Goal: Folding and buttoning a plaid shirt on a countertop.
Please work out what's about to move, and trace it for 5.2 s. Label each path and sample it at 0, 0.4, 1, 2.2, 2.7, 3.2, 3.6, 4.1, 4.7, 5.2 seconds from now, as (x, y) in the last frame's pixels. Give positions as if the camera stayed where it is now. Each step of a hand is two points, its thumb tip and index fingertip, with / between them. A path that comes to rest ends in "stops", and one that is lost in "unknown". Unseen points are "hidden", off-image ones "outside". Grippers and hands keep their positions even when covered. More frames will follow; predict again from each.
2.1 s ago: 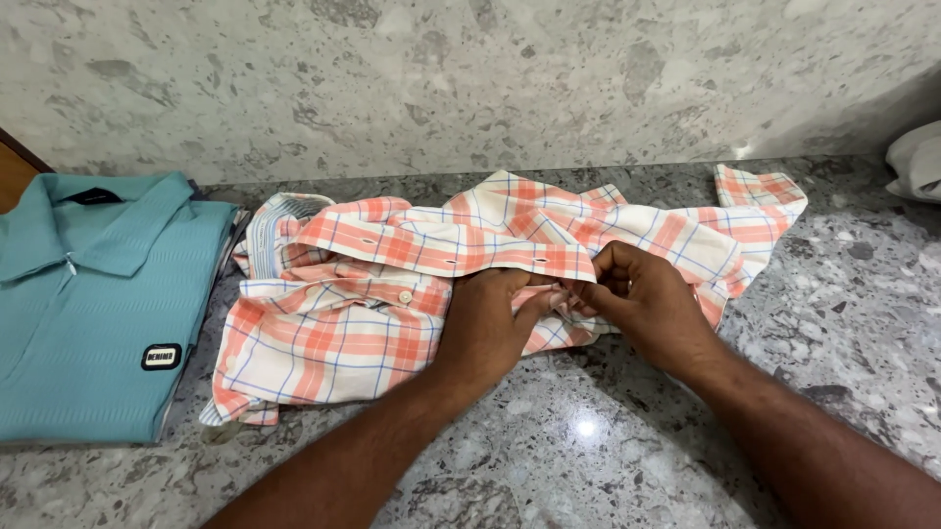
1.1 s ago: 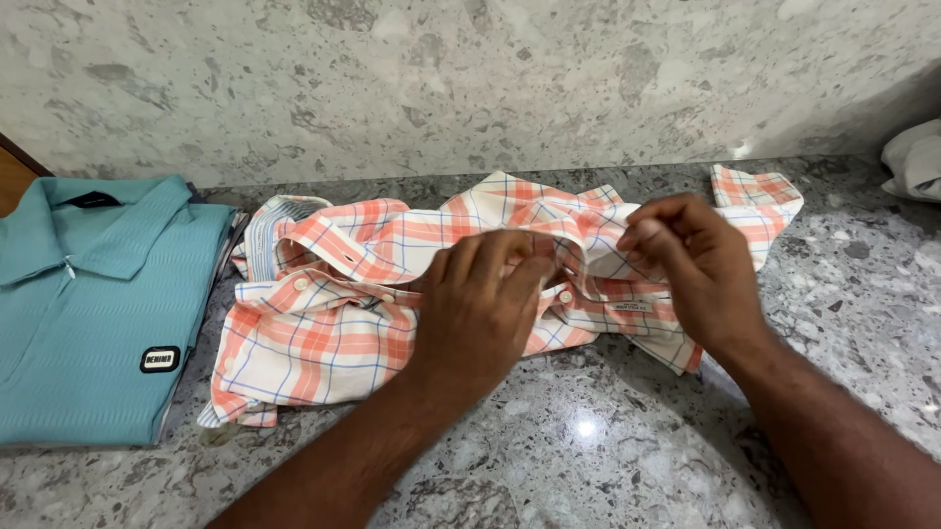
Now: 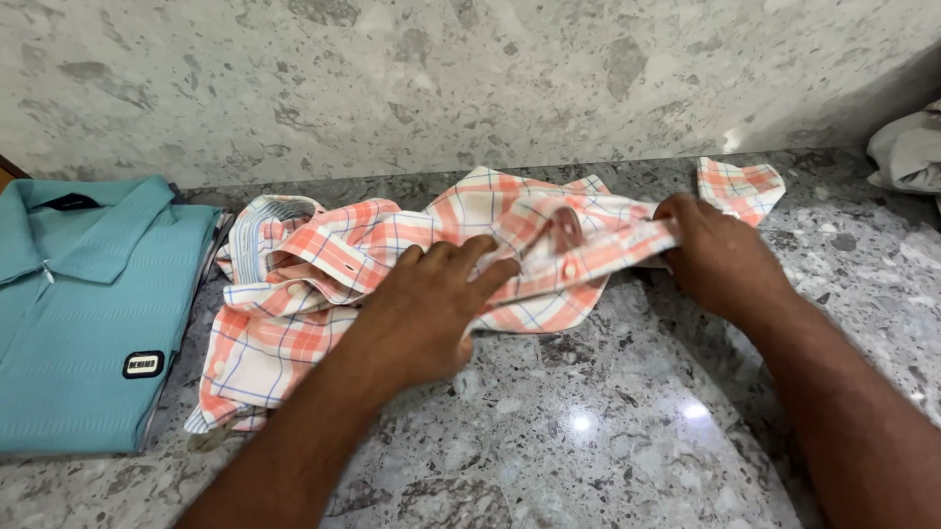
orange and white plaid shirt: (478, 257) (464, 235) (456, 247) (437, 239) (427, 234) (423, 227) (423, 234) (424, 228) (427, 240) (427, 242)
left hand: (452, 338)/(512, 263) (348, 190)/(363, 132) (519, 326)/(540, 311) (531, 293)/(501, 287) (466, 264)/(476, 247) (502, 301)/(492, 253) (509, 290)/(505, 267) (476, 260)/(479, 231) (522, 309)/(513, 289) (509, 307)/(499, 278)
right hand: (658, 253)/(664, 221) (669, 193)/(674, 171) (609, 337)/(608, 314) (598, 221)/(580, 226) (561, 260)/(564, 259) (567, 274)/(554, 252) (561, 247)/(556, 220) (528, 292)/(528, 225) (537, 284)/(541, 265) (527, 295)/(534, 279)

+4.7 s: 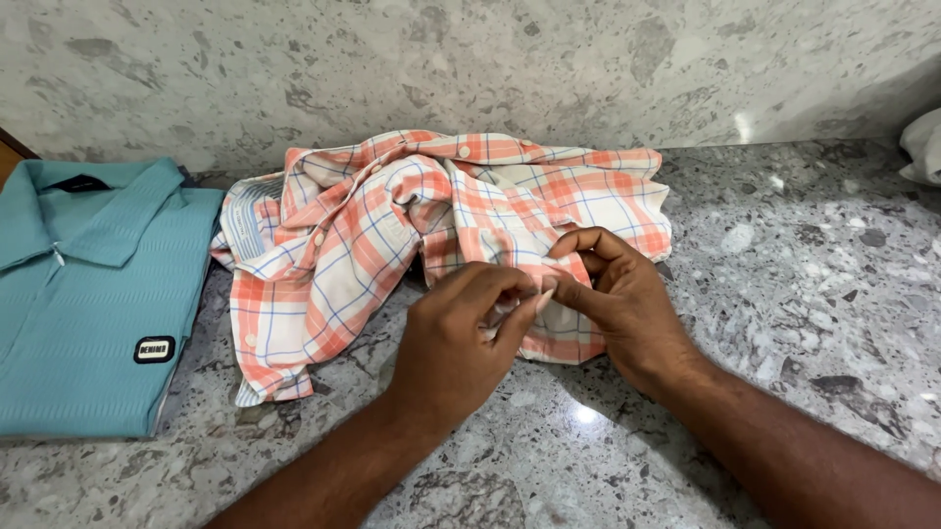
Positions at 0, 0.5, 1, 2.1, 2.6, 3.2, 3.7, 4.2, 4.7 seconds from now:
orange and white plaid shirt: (438, 232) (437, 233) (440, 236) (435, 234) (437, 231) (434, 233) (428, 231) (423, 245) (423, 248)
left hand: (537, 307)/(528, 286) (522, 305)/(513, 274) (520, 301)/(514, 273) (522, 292)/(515, 278) (521, 294)/(517, 281) (517, 291)/(513, 280) (515, 287)/(509, 274) (502, 286)/(500, 291) (501, 298)/(500, 287)
right hand: (551, 281)/(556, 261) (540, 292)/(548, 275) (540, 291)/(549, 277) (538, 283)/(543, 268) (541, 285)/(548, 275) (539, 287)/(557, 286) (529, 276)/(541, 267) (518, 285)/(523, 273) (512, 289)/(520, 277)

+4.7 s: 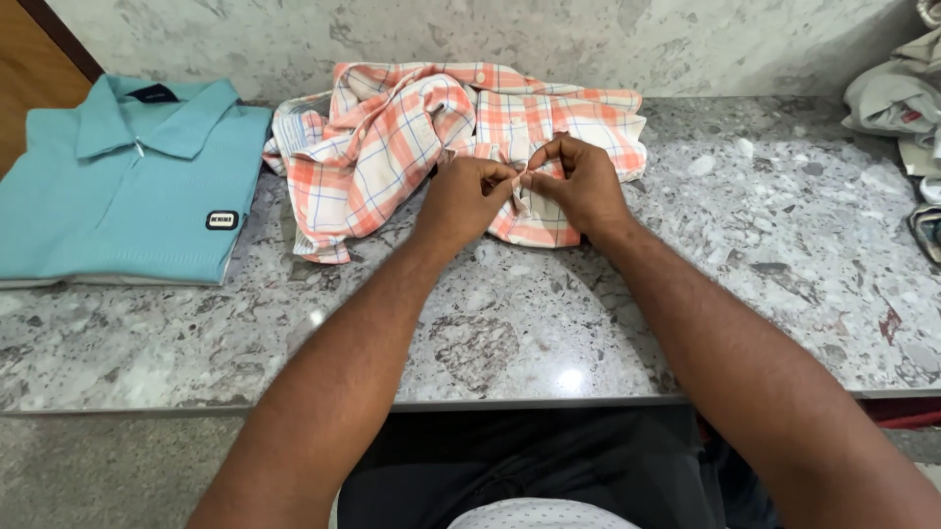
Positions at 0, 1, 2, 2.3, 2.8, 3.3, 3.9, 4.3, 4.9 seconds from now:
left hand: (517, 184)/(515, 178) (512, 186)/(506, 184) (531, 208)/(508, 209) (526, 181)/(507, 142) (513, 172)/(501, 146) (512, 162)/(509, 146) (514, 161)/(511, 152) (513, 164)/(508, 164) (514, 179)/(513, 164)
right hand: (525, 181)/(533, 170) (525, 179)/(552, 169) (550, 160)/(551, 136) (543, 155)/(544, 146) (529, 163)/(536, 155) (548, 148)/(563, 130) (522, 172)/(532, 144) (524, 175)/(529, 161) (524, 182)/(536, 168)

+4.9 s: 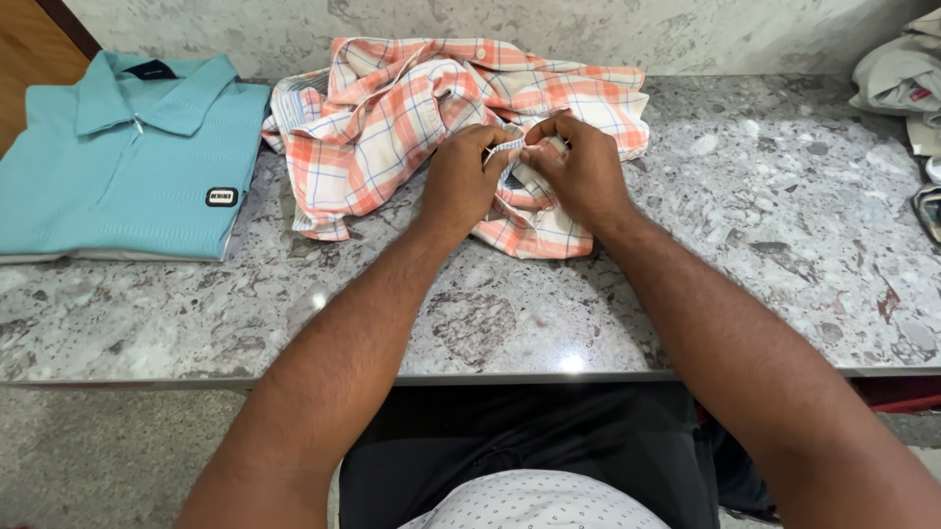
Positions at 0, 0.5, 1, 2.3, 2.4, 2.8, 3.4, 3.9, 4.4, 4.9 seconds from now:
orange and white plaid shirt: (453, 125) (456, 129) (454, 125) (451, 119) (453, 118) (457, 124) (443, 104) (442, 133) (481, 128) (518, 129)
left hand: (514, 153)/(512, 137) (516, 160)/(516, 147) (509, 155)/(513, 141) (477, 137)/(475, 128) (483, 139)/(484, 130) (543, 233)/(569, 162) (460, 142)/(456, 146) (488, 144)/(497, 68) (459, 114)/(398, 33) (515, 192)/(526, 79)
right hand: (524, 156)/(536, 142) (528, 158)/(533, 146) (524, 154)/(526, 146) (579, 115)/(576, 111) (589, 106)/(596, 97) (583, 122)/(607, 68) (574, 112)/(558, 129) (579, 128)/(586, 121) (673, 118)/(704, 77) (568, 160)/(587, 54)

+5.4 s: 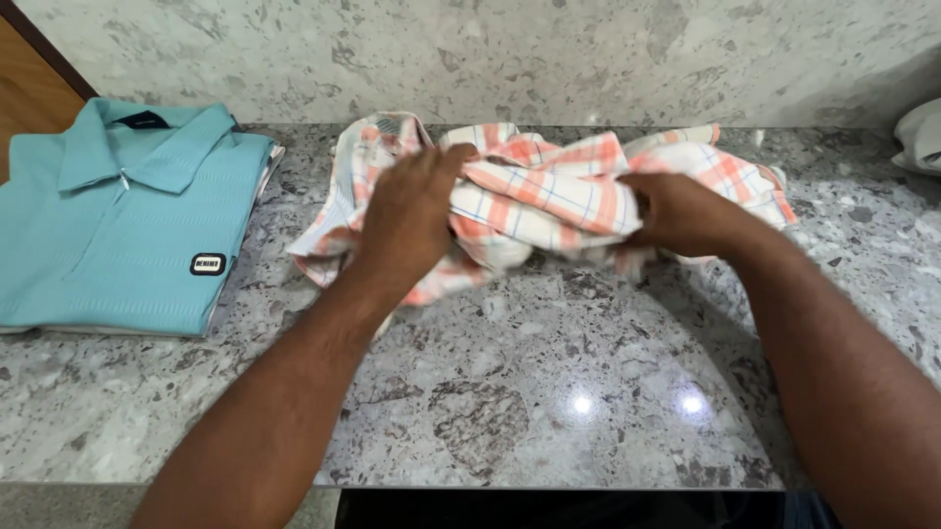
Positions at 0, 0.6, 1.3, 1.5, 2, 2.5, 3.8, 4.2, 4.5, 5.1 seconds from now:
orange and white plaid shirt: (522, 203) (515, 182) (536, 230) (538, 227) (519, 258) (515, 234) stops
left hand: (435, 206)/(468, 156) (510, 243)/(495, 161) (528, 217)/(536, 195) (550, 242)/(542, 137) (529, 196)/(508, 147) (501, 163)/(521, 138) (551, 152)/(535, 158) (527, 130)/(532, 140) (528, 150)/(541, 143) (545, 171)/(550, 134)
right hand: (618, 248)/(610, 199) (647, 167)/(647, 166) (591, 182)/(602, 129) (589, 203)/(606, 139) (587, 190)/(588, 148) (591, 188)/(599, 168) (621, 118)/(628, 94) (601, 131)/(616, 103) (560, 148)/(572, 149) (554, 160)/(555, 167)

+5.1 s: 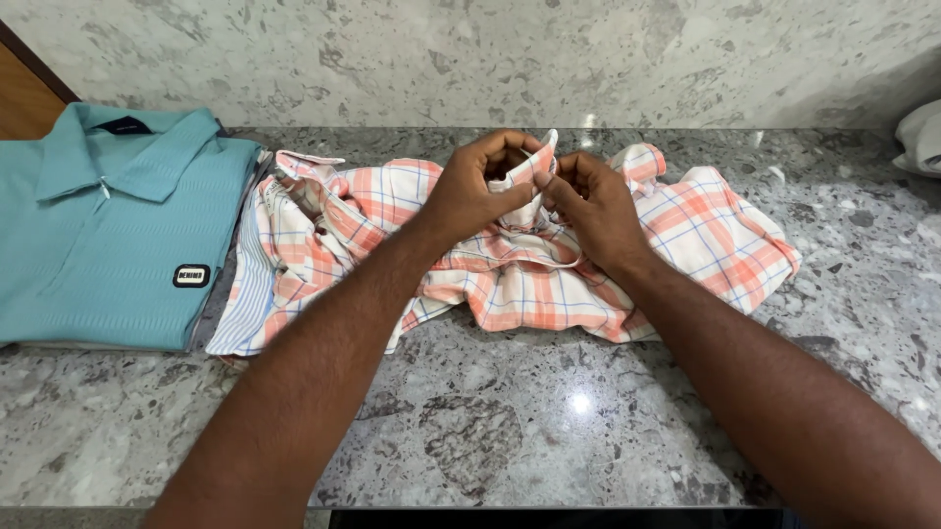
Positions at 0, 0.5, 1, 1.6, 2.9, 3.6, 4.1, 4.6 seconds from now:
left hand: (533, 188)/(538, 150) (536, 189)/(546, 152) (538, 187)/(540, 163) (539, 170)/(525, 168) (536, 168)/(518, 175) (538, 188)/(531, 152) (527, 194)/(510, 149) (525, 198)/(498, 161)
right hand: (543, 176)/(544, 182) (554, 176)/(553, 175) (553, 175)/(558, 178) (563, 170)/(574, 174) (543, 181)/(560, 184) (545, 178)/(565, 183) (542, 181)/(560, 185) (543, 189)/(559, 191)

